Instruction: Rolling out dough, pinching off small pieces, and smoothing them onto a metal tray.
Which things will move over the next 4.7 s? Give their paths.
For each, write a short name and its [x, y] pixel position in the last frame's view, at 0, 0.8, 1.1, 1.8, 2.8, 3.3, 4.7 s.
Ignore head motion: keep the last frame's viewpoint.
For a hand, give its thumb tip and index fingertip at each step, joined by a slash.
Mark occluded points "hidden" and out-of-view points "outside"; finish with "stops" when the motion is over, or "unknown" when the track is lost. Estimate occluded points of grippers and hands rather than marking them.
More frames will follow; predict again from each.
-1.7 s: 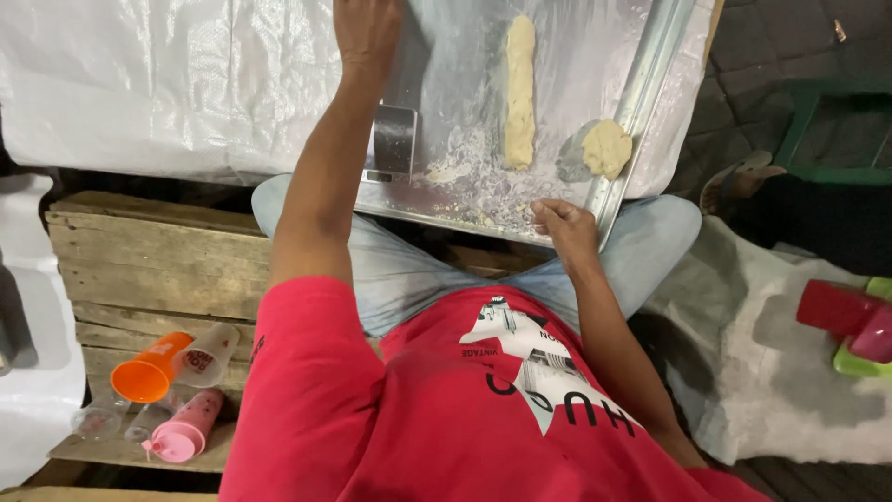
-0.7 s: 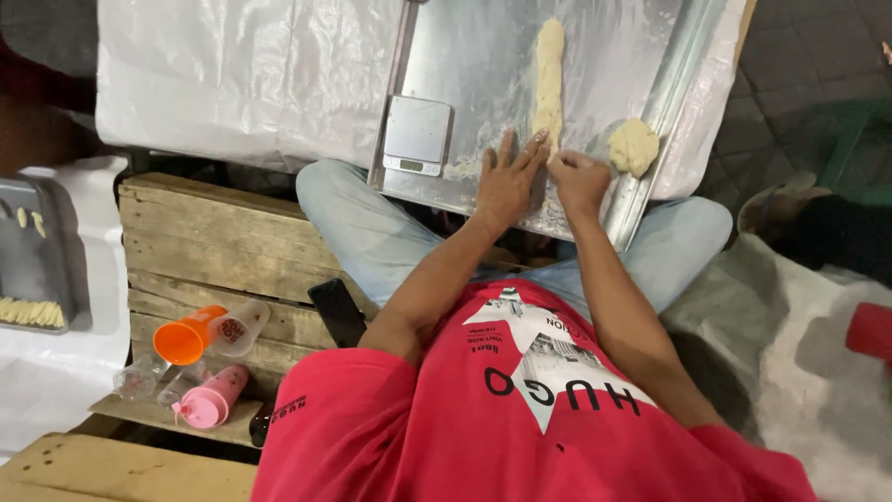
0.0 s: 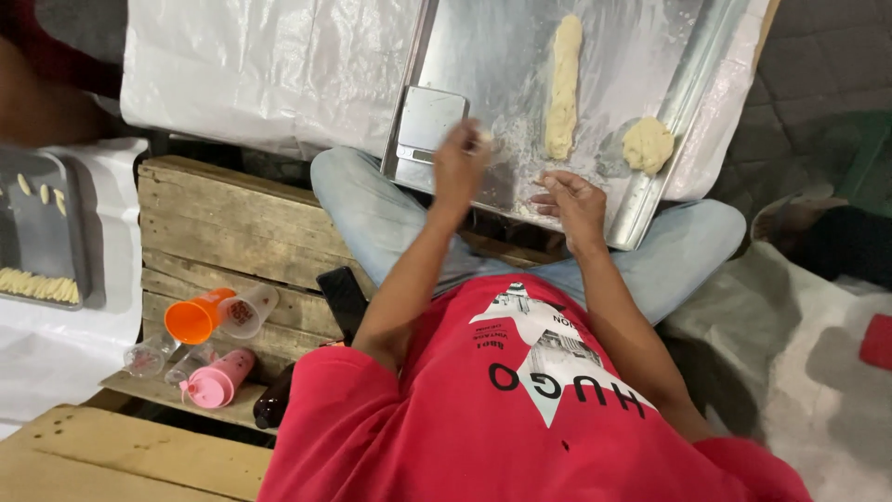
small dough piece: [484, 139] [536, 194] [546, 196] [566, 194] [559, 190] [549, 196] [557, 195]
left hand: [488, 148]/[482, 126] [535, 190]/[540, 185] [544, 198]/[552, 191] [568, 196]/[571, 182] [556, 193]/[556, 179] [544, 201]/[549, 196] [557, 203]/[559, 164]
right hand: [547, 179]/[547, 175] [542, 192]/[549, 182] [546, 191]/[554, 184] [567, 192]/[569, 184] [566, 191]/[568, 180] [555, 200]/[557, 183] [581, 176]/[579, 174]

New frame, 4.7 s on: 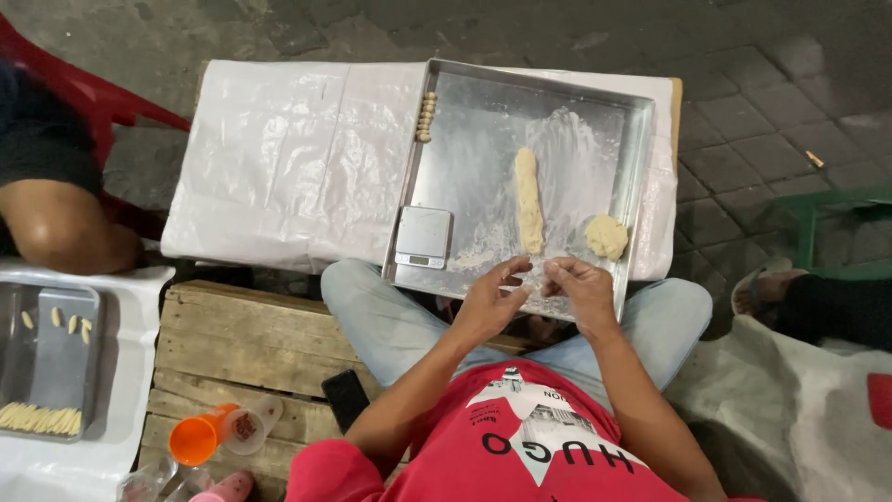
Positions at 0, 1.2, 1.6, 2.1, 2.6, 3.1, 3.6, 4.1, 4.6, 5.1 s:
small dough piece: [530, 283] hidden hidden hidden hidden hidden [490, 239] [455, 186] [422, 138] [419, 144]
left hand: [530, 289]/[527, 258] [539, 266]/[557, 277] [523, 260]/[538, 243] [529, 254]/[547, 208] [530, 252]/[553, 222] [518, 236]/[552, 223] [494, 234]/[496, 227] [426, 142]/[427, 140] [419, 153]/[426, 137] [495, 203]/[521, 190]
right hand: [548, 267]/[547, 265] [558, 259]/[549, 218] [520, 314]/[532, 213] [617, 244]/[616, 178] [605, 246]/[620, 190] [550, 222]/[582, 189] [543, 256]/[564, 236] [551, 270]/[569, 252] [544, 276]/[588, 255] [542, 283]/[589, 252]

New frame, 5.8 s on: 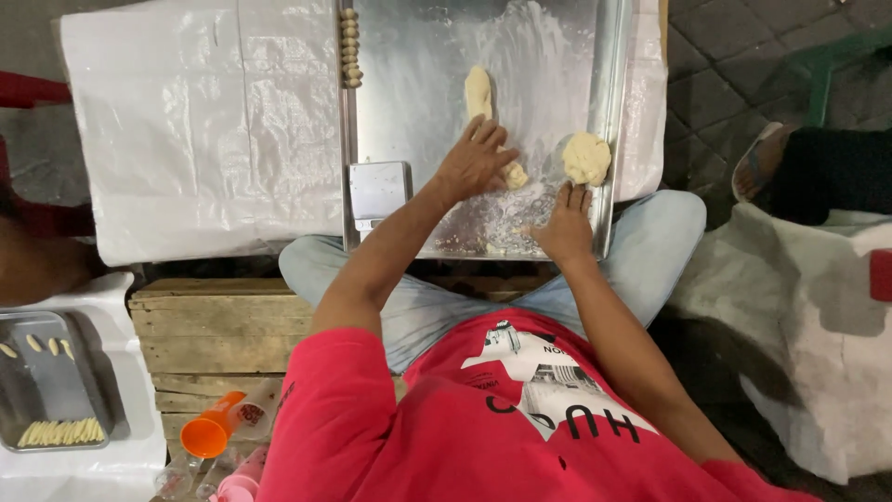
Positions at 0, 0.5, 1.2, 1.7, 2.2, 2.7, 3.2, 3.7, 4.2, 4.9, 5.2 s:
long dough log: [482, 117] [482, 135] [490, 127] [500, 71] [491, 124] [488, 103] [484, 108] [480, 120] [482, 153] [491, 166] [493, 207]
left hand: [503, 191]/[515, 156] [479, 133]/[473, 95] [489, 138]/[490, 107] [498, 11]/outside [481, 120]/[472, 83] [481, 60]/[460, 22] [474, 79]/[463, 40] [466, 98]/[441, 60] [476, 159]/[464, 122] [467, 166]/[470, 153] [463, 194]/[482, 185]
right hand: [524, 235]/[568, 187] [492, 174]/[507, 147] [491, 137]/[509, 106] [515, 8]/outside [501, 121]/[507, 87] [494, 60]/[518, 21] [494, 81]/[497, 52] [487, 88]/[507, 54] [498, 157]/[494, 127] [507, 182]/[507, 145] [509, 248]/[517, 231]

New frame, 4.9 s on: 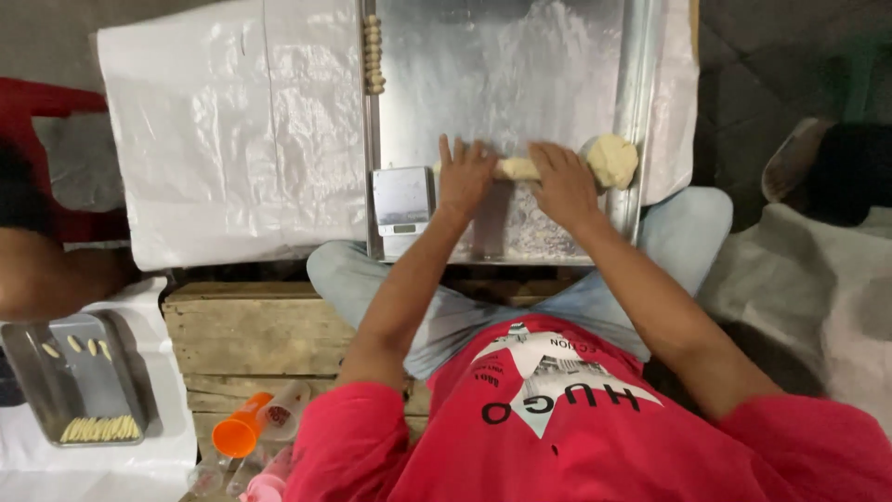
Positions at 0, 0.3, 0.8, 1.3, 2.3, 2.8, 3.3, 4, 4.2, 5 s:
long dough log: [513, 169] [516, 211] [480, 124] [462, 117] [453, 123] stops
round lump of dough: [612, 160] [612, 160] [612, 160] [605, 155] [570, 171] [550, 184] [515, 188] [531, 189] [532, 185] [529, 157]
left hand: [489, 170]/[492, 156] [486, 198]/[504, 189] [389, 131]/[441, 65] [490, 188]/[494, 171] [536, 214]/[530, 192] [566, 189]/[546, 165] [505, 174]/[508, 183] [527, 200]/[521, 167] [526, 198]/[518, 181] [531, 150]/[521, 154]
right hand: [530, 186]/[530, 148] [535, 255]/[542, 237] [513, 273]/[522, 221] [591, 184]/[592, 150] [561, 175]/[564, 142] [559, 188]/[543, 180] [516, 166]/[527, 177] [528, 213]/[524, 173] [536, 196]/[529, 179] [533, 138]/[536, 155]

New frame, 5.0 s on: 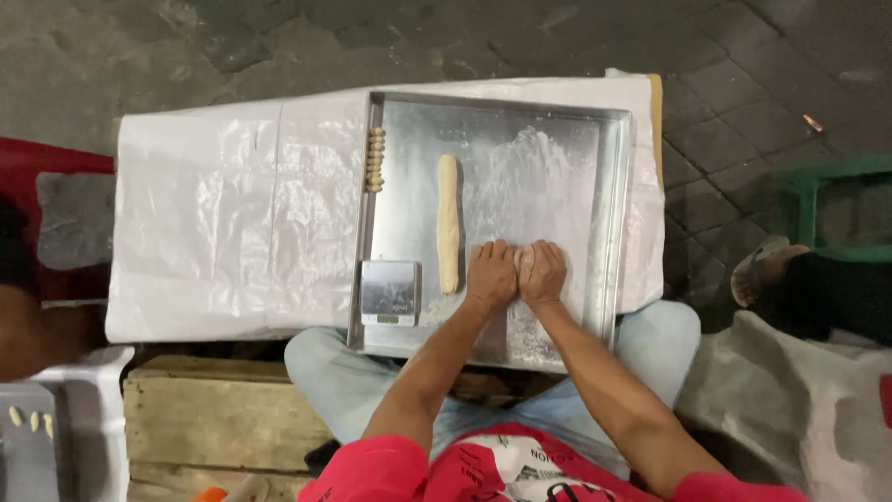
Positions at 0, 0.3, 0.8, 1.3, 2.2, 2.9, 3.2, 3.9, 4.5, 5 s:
round lump of dough: [519, 261] [518, 250] [531, 256] [532, 234] [531, 235] [530, 282] [528, 274] [528, 264] [527, 233] [526, 244]
left hand: [521, 256]/[511, 257] [516, 243]/[507, 245] [521, 264]/[519, 245] [526, 233]/[514, 234] [529, 251]/[521, 239] [516, 290]/[524, 271] [523, 283]/[526, 264] [531, 264]/[515, 250] [524, 230]/[526, 201] [525, 237]/[521, 209]
right hand: [523, 246]/[525, 261] [526, 232]/[531, 248] [534, 260]/[533, 250] [532, 216]/[541, 231] [530, 227]/[538, 232] [532, 273]/[540, 266] [532, 259]/[539, 265] [540, 250]/[545, 248] [530, 215]/[545, 189] [534, 232]/[532, 204]

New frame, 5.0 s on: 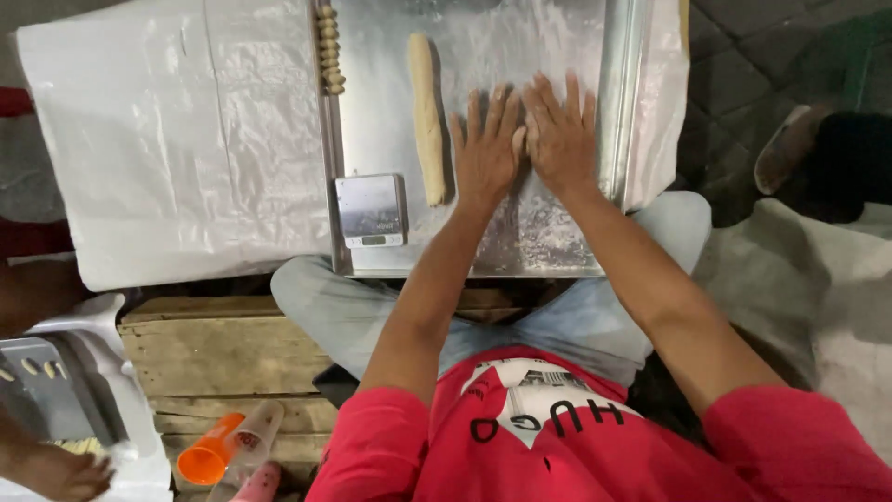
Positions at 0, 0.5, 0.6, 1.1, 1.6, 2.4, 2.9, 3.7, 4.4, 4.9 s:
round lump of dough: [523, 138] [530, 176] [530, 159] [532, 115] [533, 196] [534, 134] [530, 222] [531, 131] [535, 46] outside
left hand: [522, 130]/[515, 93] [527, 165]/[515, 131] [529, 137]/[517, 109] [531, 75]/[518, 34] [531, 210]/[513, 185] [533, 114]/[524, 76] [532, 240]/[511, 206] [539, 86]/[526, 44] [506, 58]/[515, 59] outside
right hand: [531, 121]/[528, 85] [539, 165]/[554, 129] [538, 145]/[548, 111] [534, 73]/[545, 32] [537, 205]/[546, 178] [537, 111]/[538, 82] [540, 239]/[541, 209] [543, 85]/[544, 53] [552, 52]/[539, 35] outside

